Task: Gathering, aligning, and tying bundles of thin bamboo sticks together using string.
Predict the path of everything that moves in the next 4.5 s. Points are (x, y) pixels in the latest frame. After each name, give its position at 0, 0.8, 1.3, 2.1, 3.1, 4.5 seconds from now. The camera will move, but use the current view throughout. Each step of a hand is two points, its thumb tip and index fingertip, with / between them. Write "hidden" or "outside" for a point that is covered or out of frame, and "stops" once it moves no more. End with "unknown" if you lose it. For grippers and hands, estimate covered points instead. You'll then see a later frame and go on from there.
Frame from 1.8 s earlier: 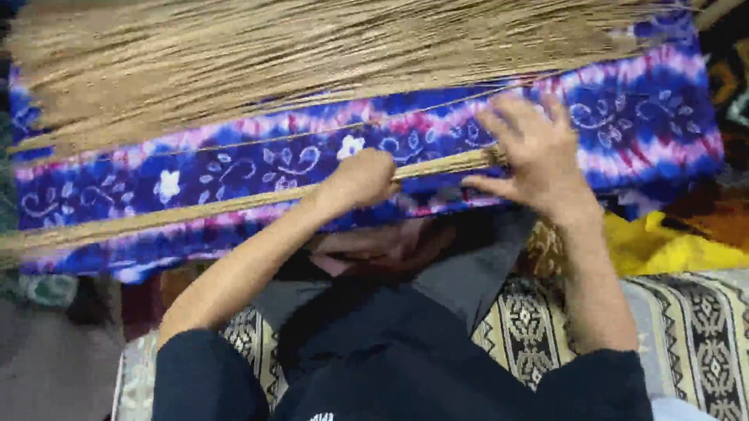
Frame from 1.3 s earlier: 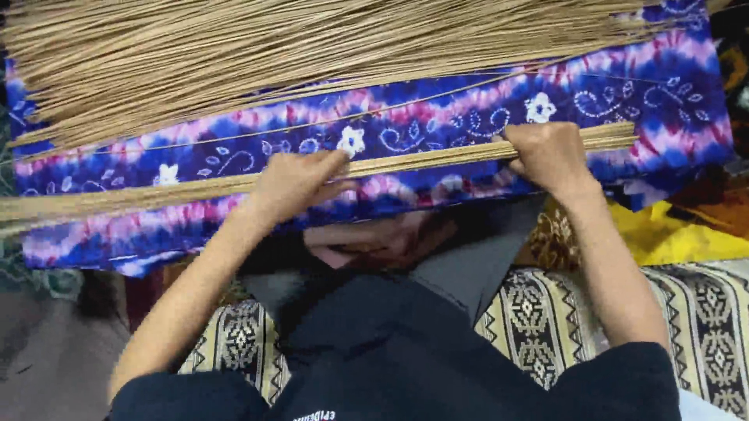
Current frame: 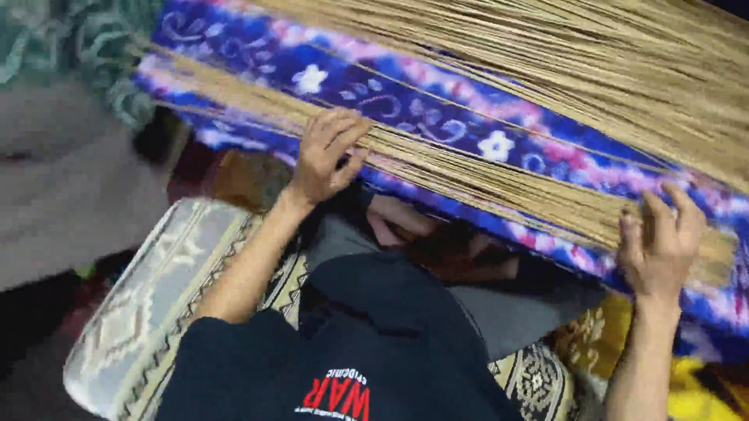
bundle of thin bamboo sticks: (433, 167) (375, 158) (398, 166) (420, 185) (460, 177) (433, 193)
green string: hidden hidden (285, 181) (706, 170) (627, 135) (627, 135)
left hand: (366, 149)/(368, 127) (231, 175)/(235, 179) (278, 193)/(283, 189) (557, 144)/(546, 155) (532, 238)/(556, 181) (500, 234)/(517, 215)
right hand: (629, 216)/(645, 196) (386, 189)/(384, 183) (396, 200)/(388, 193) (743, 166)/(736, 173) (549, 242)/(600, 191) (533, 239)/(555, 225)

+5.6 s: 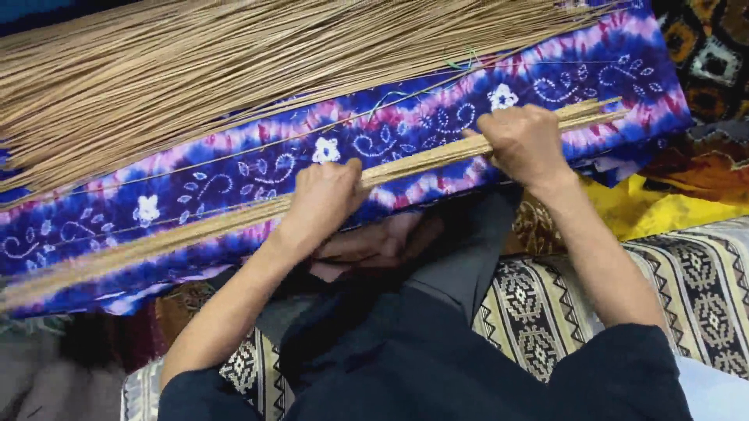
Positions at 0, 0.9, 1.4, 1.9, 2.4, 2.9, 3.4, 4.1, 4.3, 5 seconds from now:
bundle of thin bamboo sticks: (310, 196) (256, 192) (260, 196) (264, 194) (256, 195) (258, 192) (252, 196) (258, 198) stops
left hand: (361, 196)/(347, 184) (371, 167)/(361, 162) (389, 170)/(365, 171) (398, 162)/(384, 157) (389, 163)/(377, 158) (388, 167)/(361, 162) (391, 170)/(367, 175) (403, 160)/(393, 150) (409, 162)/(396, 153) (406, 178)/(381, 155)
right hand: (493, 143)/(496, 140) (491, 136)/(479, 78) (574, 57)/(511, 26) (423, 142)/(427, 136) (444, 119)/(456, 119) (501, 72)/(447, 67) (442, 145)/(439, 117) (451, 133)/(456, 128) (450, 126)/(456, 124) (482, 114)/(477, 130)

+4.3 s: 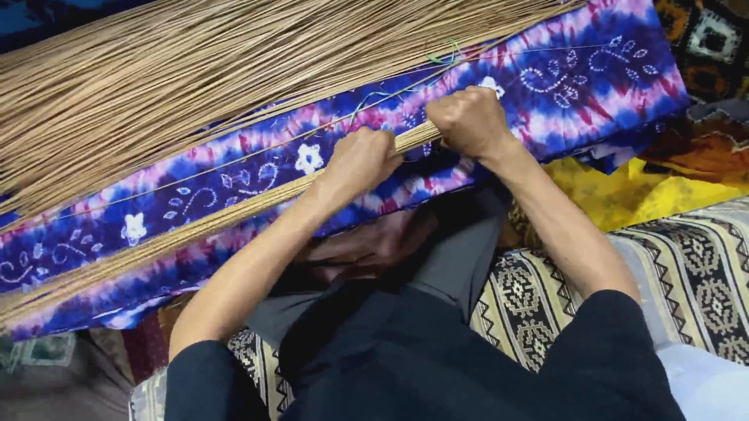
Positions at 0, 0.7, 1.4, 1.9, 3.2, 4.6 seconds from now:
bundle of thin bamboo sticks: (240, 212) (242, 210) (241, 205) (221, 203) (214, 230) (210, 233)
left hand: (396, 163)/(383, 155) (393, 182)/(366, 160) (366, 155)/(354, 151) (336, 139)/(325, 138) (341, 188)/(326, 184) (341, 193)/(319, 198)
right hand: (438, 122)/(444, 120) (470, 109)/(465, 126) (391, 152)/(393, 168) (476, 120)/(463, 105) (420, 127)/(419, 122) (509, 86)/(459, 34)

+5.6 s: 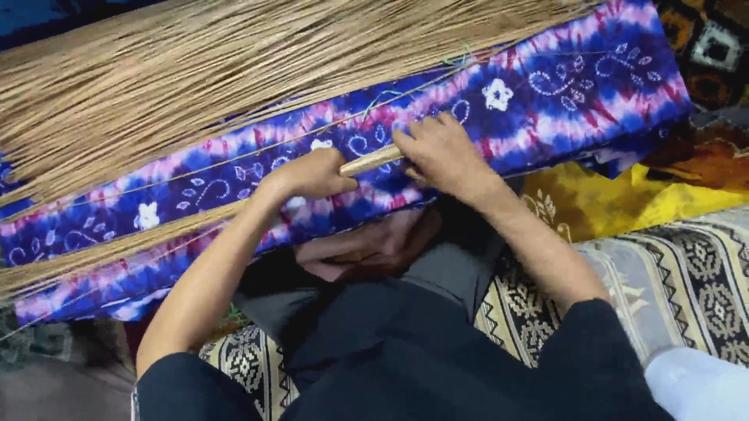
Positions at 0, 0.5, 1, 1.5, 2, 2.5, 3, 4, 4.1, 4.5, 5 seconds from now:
bundle of thin bamboo sticks: (211, 218) (214, 217) (213, 220) (203, 226) (199, 220) (199, 217) (204, 218) (205, 220) (205, 220) (208, 217) (201, 199)
green string: (410, 92) (410, 92) (410, 92) (410, 92) (407, 97) (407, 158) (386, 165) (393, 162) (392, 163) (395, 155) (386, 160)
left hand: (353, 190)/(336, 192) (382, 173)/(370, 162) (371, 173)/(351, 177) (372, 183)/(347, 186) (368, 174)/(345, 177) (358, 169)/(346, 169) (371, 173)/(355, 171) (387, 170)/(367, 173) (390, 172)/(368, 173) (397, 175)/(375, 177) (378, 145)/(359, 144)
right hand: (411, 173)/(396, 134) (419, 156)/(428, 150) (495, 101)/(447, 48) (500, 98)/(453, 40) (406, 101)/(408, 93) (419, 158)/(423, 153) (402, 159)/(410, 155) (394, 162)/(396, 159) (392, 162)/(395, 158) (394, 151)/(396, 149) (374, 147)/(373, 146)

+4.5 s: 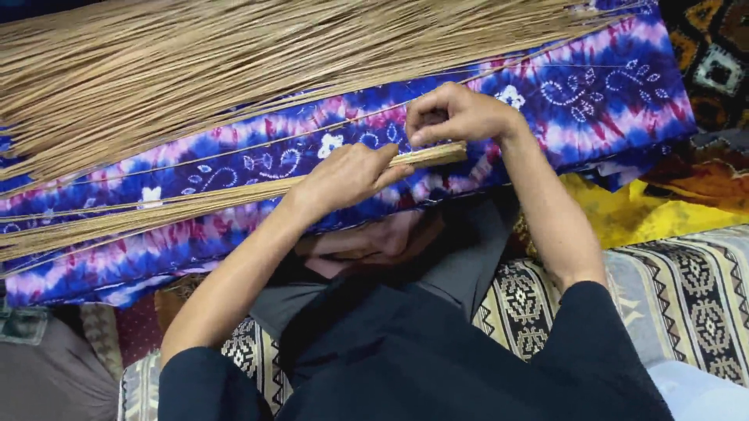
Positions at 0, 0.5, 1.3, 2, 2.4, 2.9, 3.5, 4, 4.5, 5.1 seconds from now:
bundle of thin bamboo sticks: (217, 200) (212, 180) (228, 168) (241, 174) (230, 174) (215, 174) (217, 176) (217, 175) (228, 171) (222, 172)
green string: (407, 150) (398, 154) (409, 147) (420, 139) (411, 131) (398, 133) (400, 147) (399, 144) (404, 144) (397, 137)
left hand: (409, 169)/(386, 171) (393, 138)/(373, 136) (411, 147)/(399, 135) (421, 154)/(403, 139) (413, 149)/(390, 146) (404, 137)/(381, 148) (403, 146)/(378, 157) (404, 147)/(378, 159) (410, 147)/(372, 160) (397, 146)/(372, 162)
right hand: (407, 146)/(410, 143) (387, 140)/(385, 139) (416, 117)/(419, 128) (403, 112)/(397, 113) (468, 133)/(462, 124) (404, 151)/(400, 162) (401, 171)/(401, 185) (401, 181)/(401, 196) (458, 89)/(450, 54) (404, 100)/(399, 111)

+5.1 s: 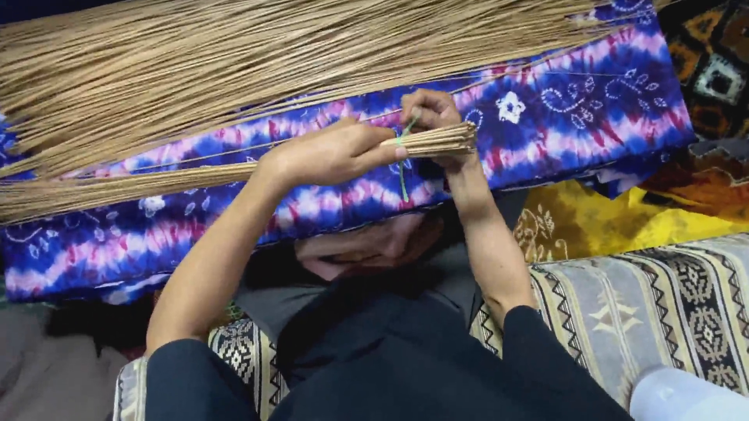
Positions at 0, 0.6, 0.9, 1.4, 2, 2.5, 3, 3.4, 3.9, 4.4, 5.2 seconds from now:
bundle of thin bamboo sticks: (228, 174) (231, 156) (229, 157) (236, 164) (235, 173) (226, 175) (221, 174) (218, 179) (222, 179) (225, 171) (243, 180)
green string: (400, 144) (397, 123) (394, 130) (406, 127) (413, 144) (400, 122) (388, 117) (393, 125) (397, 134) (398, 130) (426, 140)
left hand: (401, 152)/(376, 168) (397, 120)/(378, 128) (399, 121)/(378, 124) (413, 138)/(390, 137) (391, 156)/(393, 141) (385, 133)/(400, 112) (374, 128)/(385, 113) (380, 135)/(390, 123) (381, 137)/(391, 125) (385, 134)/(394, 120) (415, 148)/(414, 135)
right hand: (408, 108)/(403, 118) (387, 133)/(387, 143) (397, 159)/(389, 166) (407, 125)/(413, 132) (406, 121)/(402, 125) (392, 127)/(393, 130) (435, 141)/(427, 159) (422, 137)/(415, 148) (449, 147)/(430, 138) (396, 172)/(394, 173) (420, 86)/(432, 89)

